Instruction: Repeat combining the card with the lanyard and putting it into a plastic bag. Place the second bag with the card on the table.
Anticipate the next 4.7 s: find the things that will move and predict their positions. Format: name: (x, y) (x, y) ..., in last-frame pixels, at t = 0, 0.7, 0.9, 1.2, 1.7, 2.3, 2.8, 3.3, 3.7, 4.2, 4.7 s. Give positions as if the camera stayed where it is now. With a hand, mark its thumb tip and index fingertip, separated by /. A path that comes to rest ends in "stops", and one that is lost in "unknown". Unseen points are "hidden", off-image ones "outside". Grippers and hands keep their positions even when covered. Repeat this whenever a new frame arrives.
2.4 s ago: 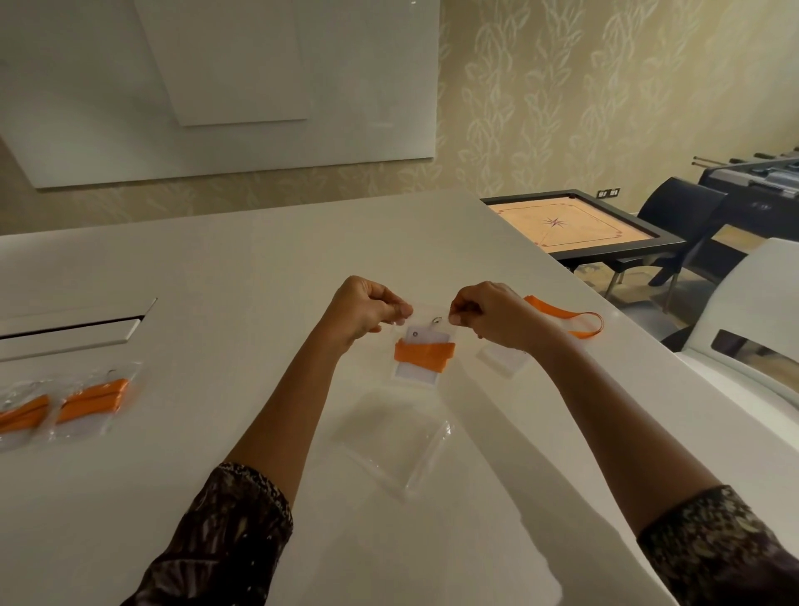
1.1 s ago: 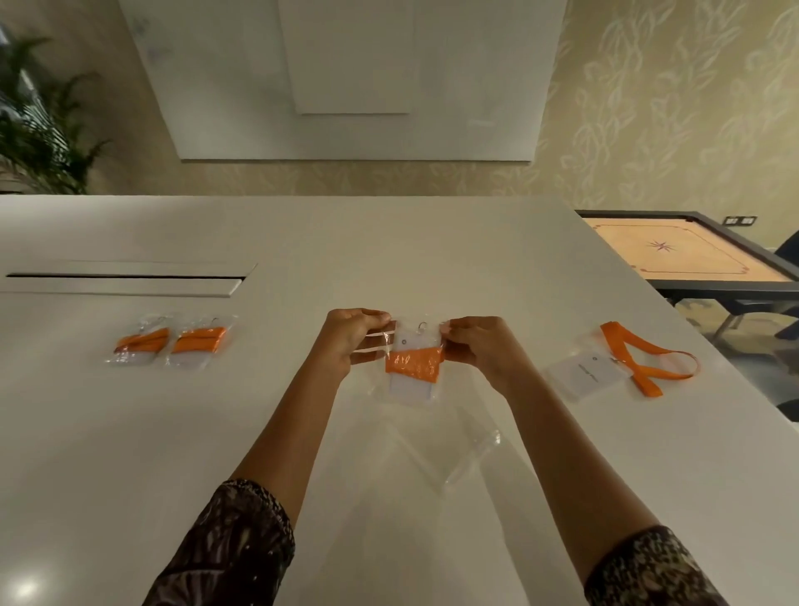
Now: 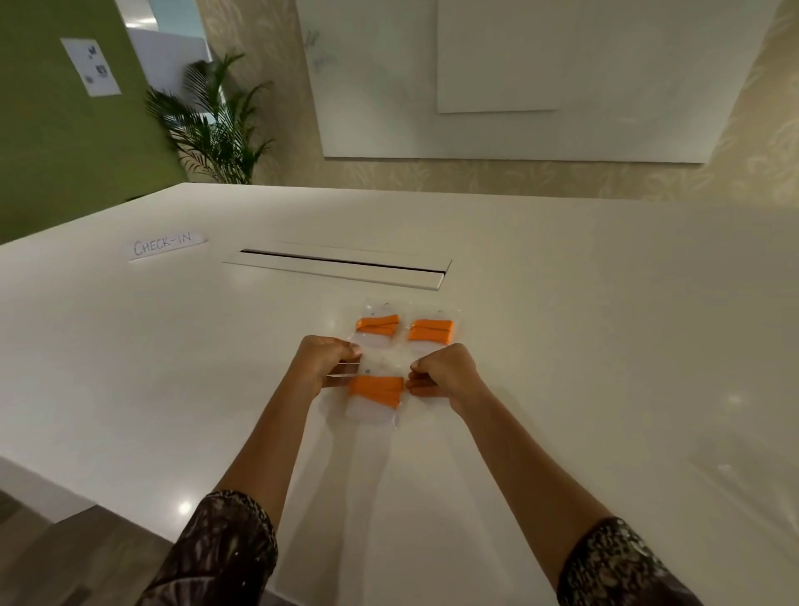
bagged card with orange lanyard: (376, 390) (357, 383) (357, 383) (357, 383) (357, 383) hidden hidden hidden hidden hidden hidden
left hand: (361, 354)/(359, 353) (354, 328)/(342, 323) (397, 328)/(391, 320) (503, 340)/(488, 322) (715, 387)/(694, 356) outside outside outside outside outside outside
right hand: (416, 370)/(415, 375) (401, 362)/(396, 364) (438, 344)/(435, 350) (520, 349)/(524, 328) (736, 383)/(736, 363) outside outside outside outside outside outside

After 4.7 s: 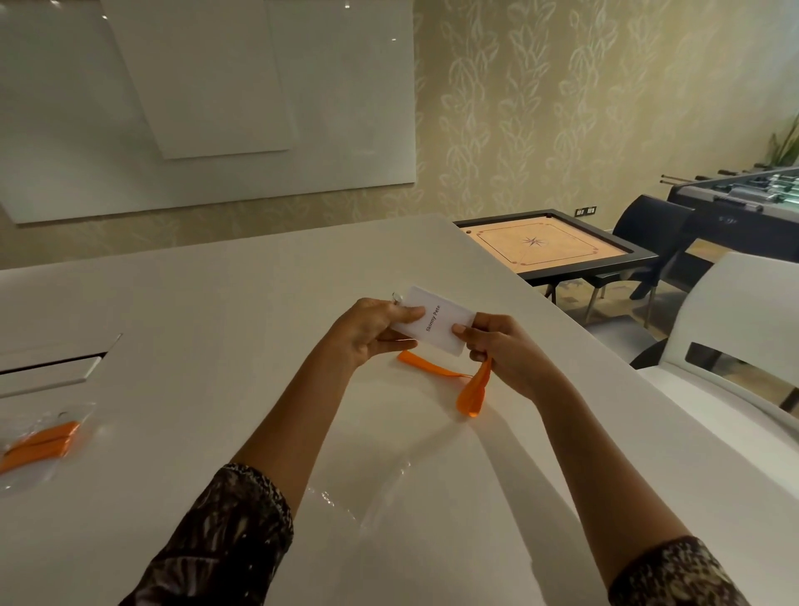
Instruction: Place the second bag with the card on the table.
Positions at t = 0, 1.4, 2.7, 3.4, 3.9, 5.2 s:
white card with orange lanyard: (436, 321) (439, 338) (401, 279) (426, 332) (406, 299) (408, 333)
left hand: (424, 314)/(420, 316) (417, 331)/(425, 326) (381, 276)/(369, 281) (403, 326)/(403, 322) (389, 307)/(386, 313) (393, 326)/(382, 328)
right hand: (455, 328)/(444, 332) (453, 309)/(443, 313) (429, 306)/(420, 320) (463, 289)/(451, 288) (410, 322)/(422, 334) (417, 312)/(417, 319)

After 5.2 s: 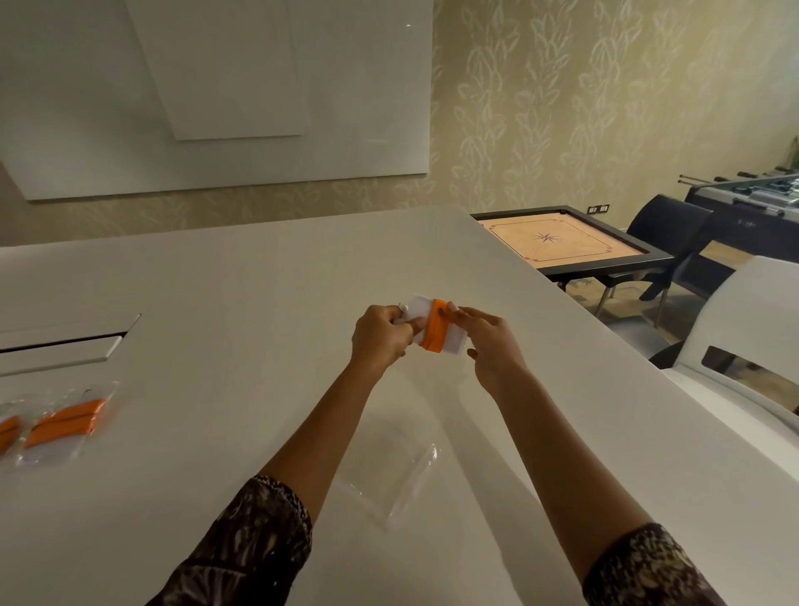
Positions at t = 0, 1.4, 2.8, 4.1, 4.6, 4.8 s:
white card with orange lanyard: (436, 325) (464, 365) (460, 381) (438, 357) (443, 363) (437, 365)
clear plastic bag: (388, 467) (387, 473) (412, 424) (416, 418) (414, 413) (412, 408)
left hand: (421, 318)/(408, 319) (430, 439)/(390, 424) (425, 393)/(425, 395) (425, 362)/(428, 366) (419, 344)/(428, 353) (418, 342)/(426, 350)
right hand: (448, 305)/(448, 312) (477, 366)/(479, 366) (466, 381)/(471, 386) (451, 365)/(469, 320) (455, 367)/(467, 325) (451, 367)/(463, 331)

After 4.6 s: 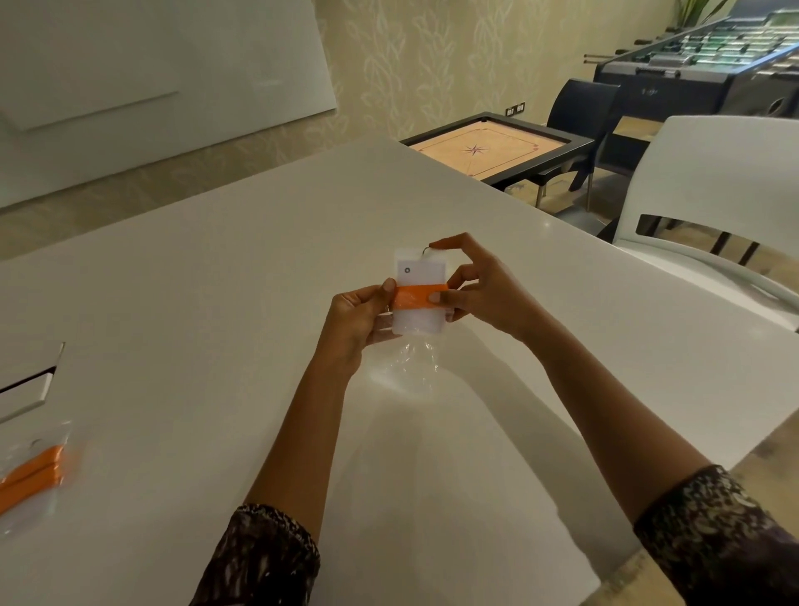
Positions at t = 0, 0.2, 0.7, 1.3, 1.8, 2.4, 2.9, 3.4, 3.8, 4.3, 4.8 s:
white card with orange lanyard: (419, 294) (414, 298) (416, 304) (412, 335) (418, 332) (417, 338) (408, 328) (412, 320) (408, 317) (353, 320) (242, 408)
clear plastic bag: (407, 350) (404, 346) (412, 323) (411, 335) (418, 332) (417, 338) (408, 328) (412, 320) (408, 317) (353, 320) (242, 408)
left hand: (391, 282)/(401, 288) (389, 281)/(398, 286) (396, 263)/(403, 274) (408, 288)/(408, 283) (414, 286)/(412, 280) (421, 288)/(413, 288) (399, 282)/(396, 282) (381, 275)/(384, 282) (364, 277)/(374, 283) (298, 287)/(309, 289) (177, 372)/(189, 377)
right hand: (433, 295)/(434, 248) (429, 296)/(431, 256) (417, 317)/(428, 259) (431, 288)/(433, 292) (433, 285)/(429, 283) (431, 285)/(423, 285) (438, 278)/(429, 282) (450, 271)/(444, 274) (451, 266)/(443, 267) (404, 268)/(390, 274) (281, 335)/(271, 346)

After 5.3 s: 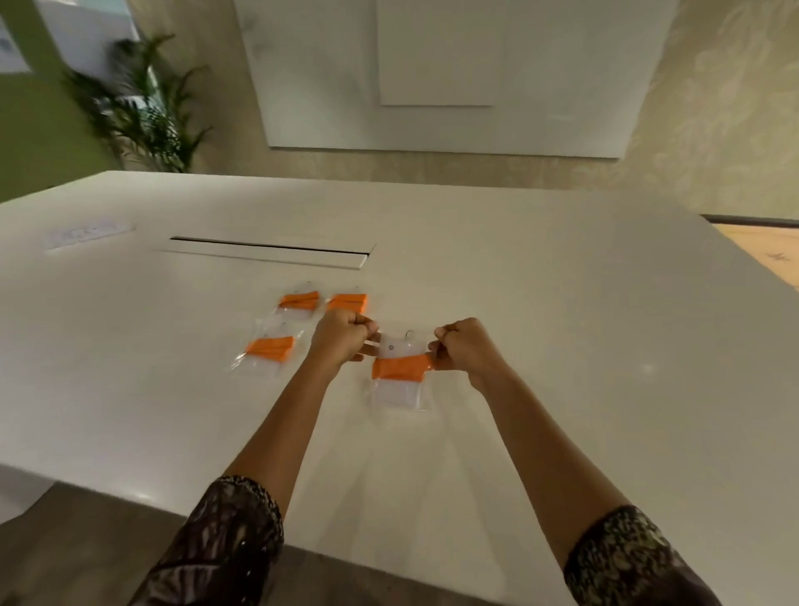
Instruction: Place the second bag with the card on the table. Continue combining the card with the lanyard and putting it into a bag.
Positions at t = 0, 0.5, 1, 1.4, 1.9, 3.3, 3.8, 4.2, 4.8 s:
white card with orange lanyard: (401, 369) (335, 365) (316, 357) stops
clear plastic bag: (401, 372) (335, 367) (316, 359) stops
bagged card with orange lanyard: (298, 301) (298, 301) (298, 301) (298, 301) (298, 301) (284, 299) (272, 299) (259, 286) (136, 267)
left hand: (368, 326)/(371, 333) (306, 323)/(307, 333) (297, 321)/(297, 326) (292, 311)/(295, 311) (270, 295)/(271, 294) (272, 287)/(263, 297) (266, 291)/(254, 288) (242, 281)/(246, 276) (117, 268)/(126, 263)
right hand: (439, 335)/(435, 343) (376, 333)/(372, 339) (361, 335)/(359, 337) (360, 329)/(363, 328) (324, 301)/(323, 301) (293, 293)/(296, 294) (287, 292)/(297, 290) (268, 273)/(280, 271) (151, 257)/(152, 262)

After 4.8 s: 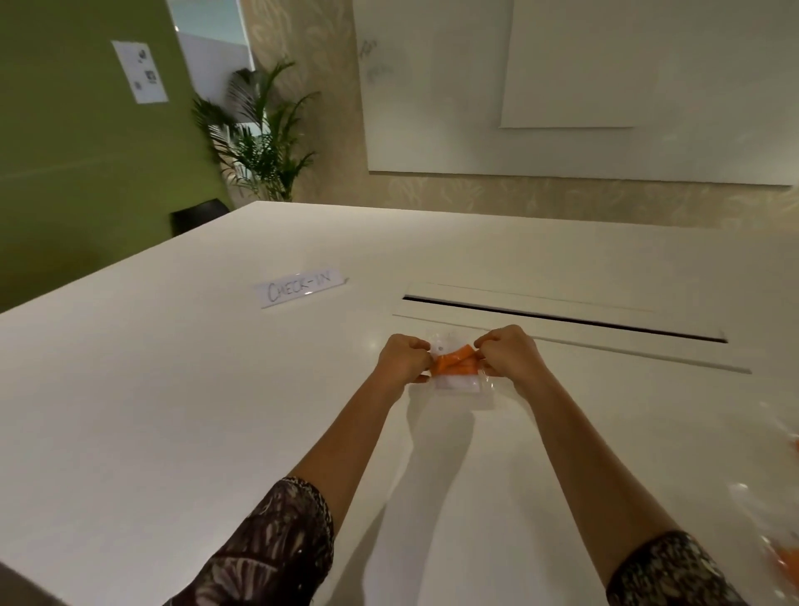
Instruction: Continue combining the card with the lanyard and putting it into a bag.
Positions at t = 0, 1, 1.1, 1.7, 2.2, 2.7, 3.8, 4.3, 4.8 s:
bagged card with orange lanyard: (457, 365) (259, 330) (254, 330) (247, 331) (248, 331) (249, 332) hidden hidden hidden
left hand: (428, 363)/(424, 351) (241, 336)/(243, 329) (238, 334)/(240, 329) (234, 335)/(233, 336) (278, 319)/(269, 310) (376, 338)/(361, 313) (775, 445)/(733, 392) outside outside
right hand: (482, 352)/(472, 355) (285, 318)/(285, 320) (280, 317)/(282, 321) (292, 316)/(287, 320) (304, 314)/(310, 304) (390, 328)/(399, 315) (795, 431)/outside outside outside

